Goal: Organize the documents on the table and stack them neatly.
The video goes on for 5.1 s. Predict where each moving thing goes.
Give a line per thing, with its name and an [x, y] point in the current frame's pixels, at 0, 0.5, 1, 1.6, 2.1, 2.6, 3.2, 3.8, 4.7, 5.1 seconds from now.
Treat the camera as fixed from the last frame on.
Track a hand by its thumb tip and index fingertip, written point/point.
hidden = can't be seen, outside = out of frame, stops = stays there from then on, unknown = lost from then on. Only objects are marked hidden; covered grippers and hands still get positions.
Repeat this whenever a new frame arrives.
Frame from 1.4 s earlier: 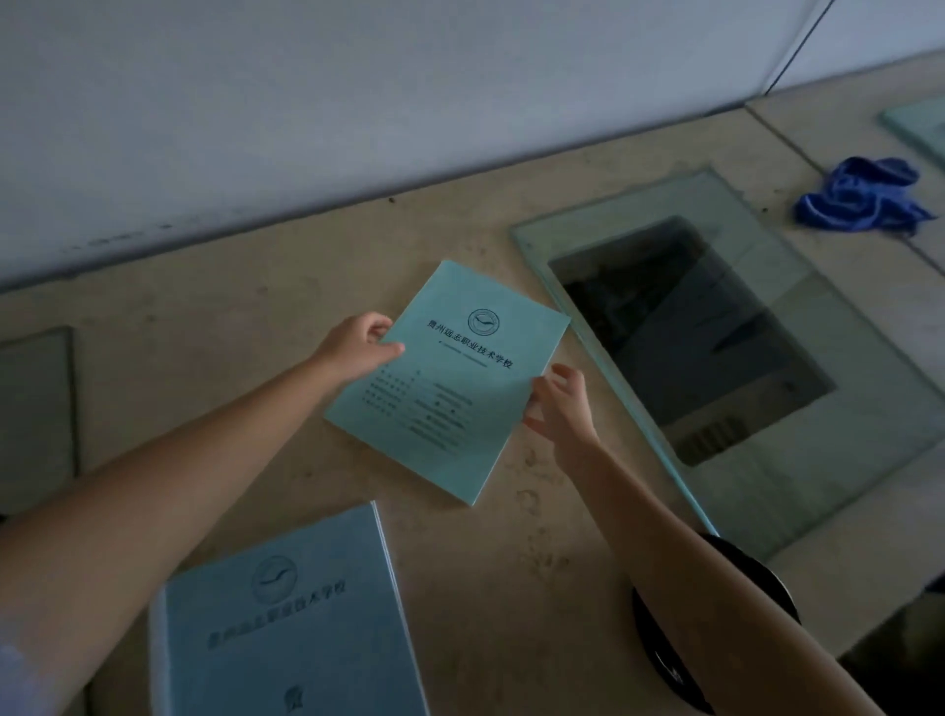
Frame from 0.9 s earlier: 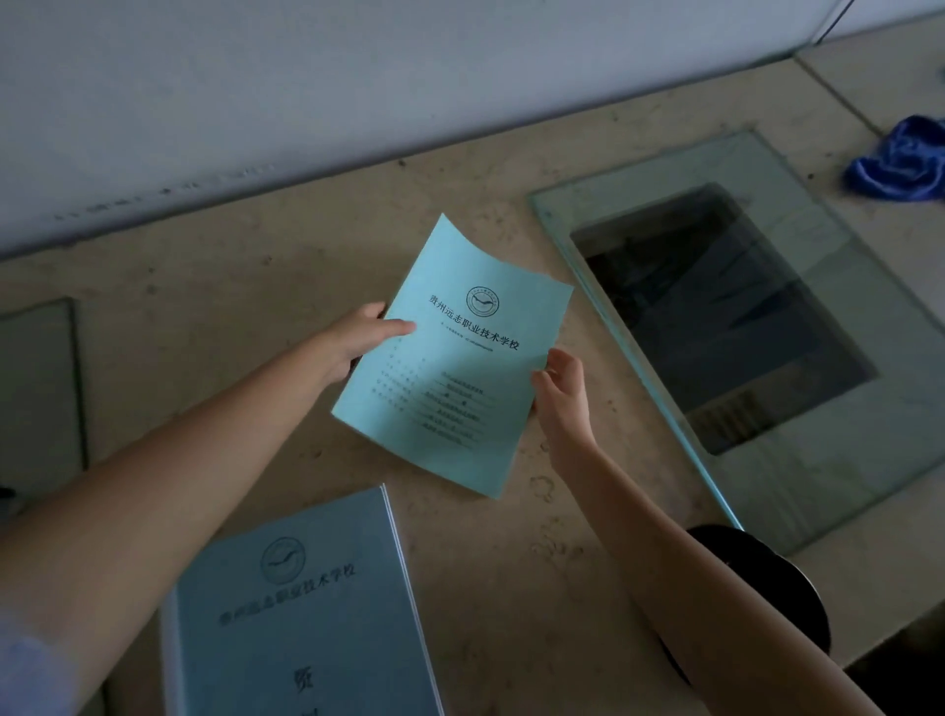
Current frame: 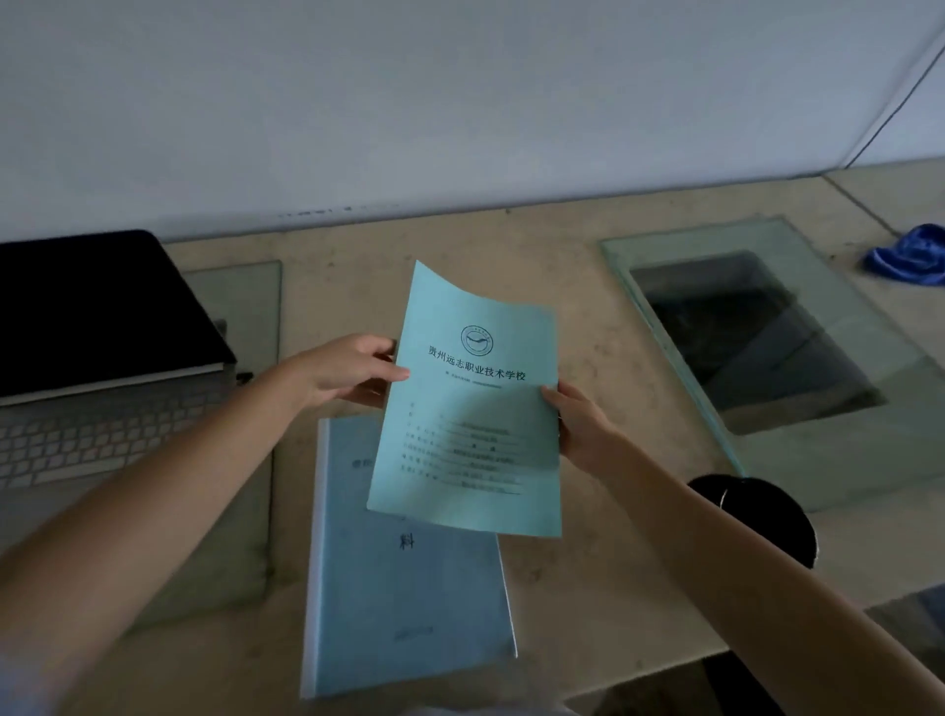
teal booklet: [471, 410] [409, 520] [409, 531] [413, 535] [416, 420] [394, 378] [401, 369] [380, 300] [345, 278] [349, 278]
blue bound document with white spine: [408, 561] [408, 561] hidden hidden [446, 286] [393, 290] [401, 290] hidden hidden hidden
left hand: [406, 378]/[417, 366] [322, 529]/[330, 499] [325, 544]/[323, 491] [360, 501]/[347, 487] [353, 406]/[353, 373] [306, 396]/[312, 344] [317, 395]/[325, 361] [322, 274]/[319, 272] [292, 258]/[299, 256] [319, 235]/[308, 226]
right hand: [540, 392]/[525, 389] [471, 485]/[460, 479] [477, 491]/[483, 482] [472, 486]/[475, 488] [470, 388]/[474, 370] [424, 339]/[424, 313] [466, 371]/[454, 350] [424, 274]/[418, 270] [392, 253]/[380, 248] [390, 240]/[388, 236]

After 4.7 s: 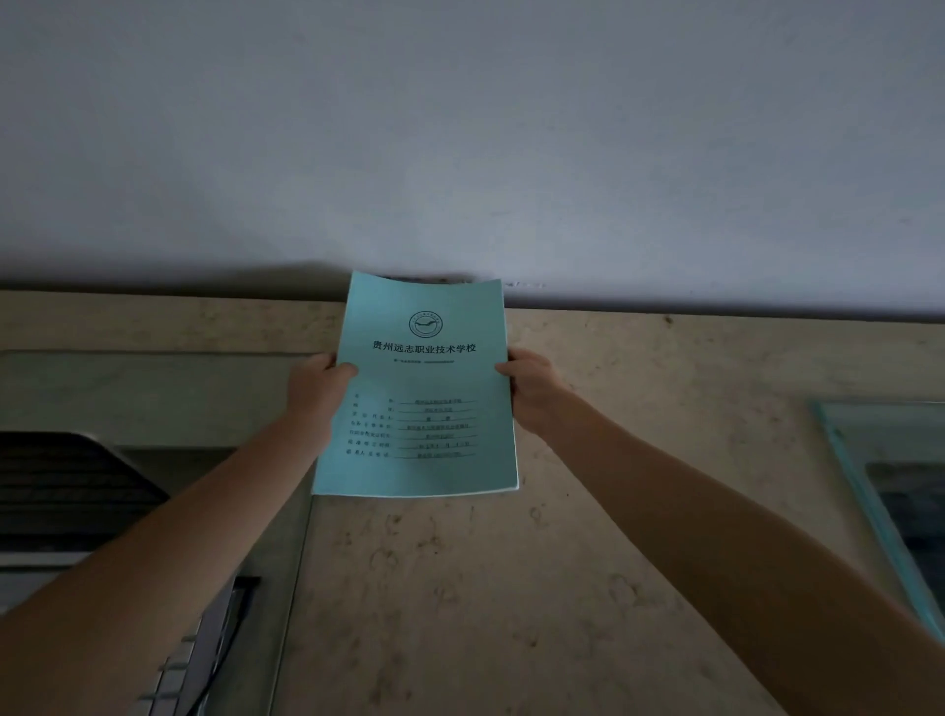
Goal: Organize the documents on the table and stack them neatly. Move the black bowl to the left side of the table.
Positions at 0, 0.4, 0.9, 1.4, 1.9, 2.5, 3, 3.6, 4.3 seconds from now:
left hand: [353, 374]/[363, 367] [400, 369]/[385, 340] [748, 701]/[695, 553] outside outside outside outside unknown
right hand: [498, 379]/[481, 363] [507, 381]/[502, 368] outside outside outside outside outside outside outside

